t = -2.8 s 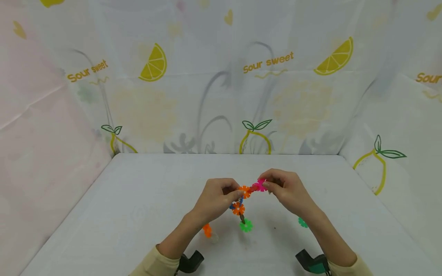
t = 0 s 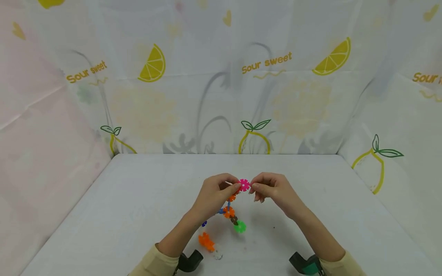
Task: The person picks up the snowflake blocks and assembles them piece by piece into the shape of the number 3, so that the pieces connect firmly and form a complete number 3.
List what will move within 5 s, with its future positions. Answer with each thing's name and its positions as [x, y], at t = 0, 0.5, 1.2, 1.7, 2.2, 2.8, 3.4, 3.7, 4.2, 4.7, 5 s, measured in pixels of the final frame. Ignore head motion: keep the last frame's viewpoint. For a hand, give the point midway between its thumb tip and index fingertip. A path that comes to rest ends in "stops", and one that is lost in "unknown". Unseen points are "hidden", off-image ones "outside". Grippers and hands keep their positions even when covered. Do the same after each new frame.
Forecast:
pink snowflake block: [244, 185] [238, 180] [235, 175] [235, 176] [237, 177] [238, 180] [242, 182] stops
yellow snowflake block: [303, 212] [303, 212] [303, 212] [303, 212] [298, 212] [275, 197] [262, 185] [258, 184] stops
left hand: [237, 186] [232, 183] [229, 179] [228, 179] [229, 180] [231, 182] [235, 184] stops
right hand: [248, 187] [264, 184] [292, 203] [295, 204] [293, 206] [272, 198] [260, 188] [257, 187] [253, 187] stops

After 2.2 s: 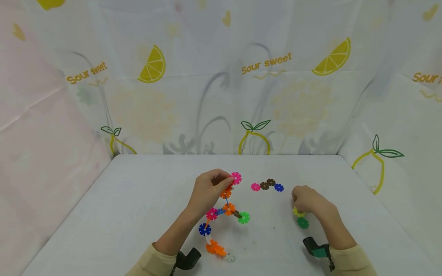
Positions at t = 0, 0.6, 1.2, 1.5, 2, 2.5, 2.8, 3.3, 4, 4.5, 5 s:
multicolored snowflake block chain: [229, 209] [230, 211] [232, 213] [232, 214] stops
pink snowflake block: [236, 178] [238, 180] [242, 182] stops
yellow snowflake block: [298, 212] [275, 197] [262, 186] [258, 184] [255, 183] [254, 184] [255, 184] [253, 184] stops
left hand: [229, 181] [231, 183] [234, 185] stops
right hand: [293, 207] [272, 198] [260, 188] [257, 187] [253, 187] [250, 188] stops

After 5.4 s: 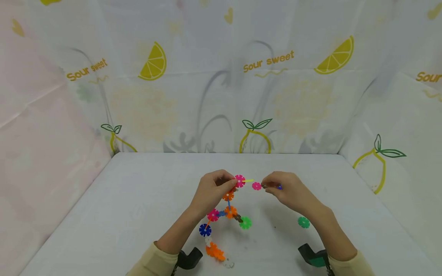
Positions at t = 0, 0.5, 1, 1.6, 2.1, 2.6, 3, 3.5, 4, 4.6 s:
teal-green snowflake block: [304, 222] [304, 222] [304, 222] [290, 215] [285, 214] [272, 210] [264, 198] [262, 186] [259, 181] [257, 182]
right hand: [261, 190] [283, 210] unknown

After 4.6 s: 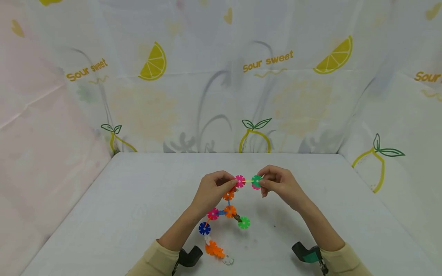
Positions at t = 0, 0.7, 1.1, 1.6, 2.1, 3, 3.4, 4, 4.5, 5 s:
multicolored snowflake block chain: [230, 212] [229, 212] [230, 212] [243, 218] [239, 222] [238, 221] [237, 219] [235, 220] stops
pink snowflake block: [240, 182] [239, 182] [239, 181] [241, 184] [234, 189] [230, 189] [228, 188] [227, 189] stops
yellow snowflake block: [249, 182] [248, 182] [247, 181] [247, 180] [239, 184] [234, 184] [232, 182] stops
teal-green snowflake block: [257, 182] [255, 182] [254, 180] [253, 175] [245, 178] [240, 178] [238, 175] stops
dark blue snowflake block: hidden hidden hidden hidden hidden hidden [278, 187] [276, 191] [266, 183] [258, 181]
right hand: [255, 181] [253, 182] [252, 179] [254, 173] [245, 176] [267, 179] [275, 188] [274, 190] [267, 182] [257, 181]

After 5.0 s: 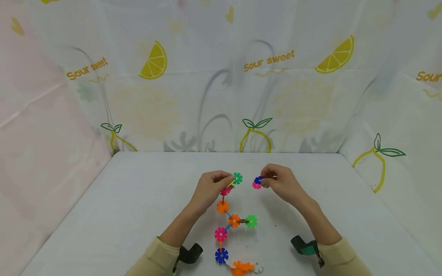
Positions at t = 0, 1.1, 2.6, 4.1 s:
dark blue snowflake block: [259, 180] [249, 181] [246, 178] [246, 179]
right hand: [258, 181] [248, 185] [256, 177] [269, 192]

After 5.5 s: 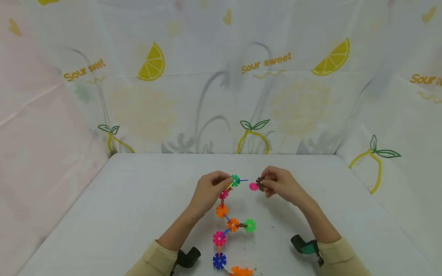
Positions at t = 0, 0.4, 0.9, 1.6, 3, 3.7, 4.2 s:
multicolored snowflake block chain: [233, 225] [233, 225] [233, 225] [234, 227] [232, 227] [227, 227] [224, 228]
pink snowflake block: [223, 193] [224, 194] [224, 194] [224, 195] [219, 196] [213, 198] [209, 200]
teal-green snowflake block: [235, 180] [235, 181] [236, 181] [236, 182] [230, 181] [225, 185] [219, 188]
dark blue snowflake block: [244, 180] [244, 181] [245, 181] [244, 182] [237, 180] [231, 181] [228, 184]
brown snowflake block: [261, 182] [256, 181] [254, 180] [251, 182] [244, 178] [238, 180] [234, 183]
brown snowflake block: [262, 187] [262, 187] [262, 187] [262, 187] [262, 187] [261, 195] [262, 199]
right hand: [259, 183] [254, 181] [251, 180] [248, 182] [255, 182] [256, 195] [257, 201]

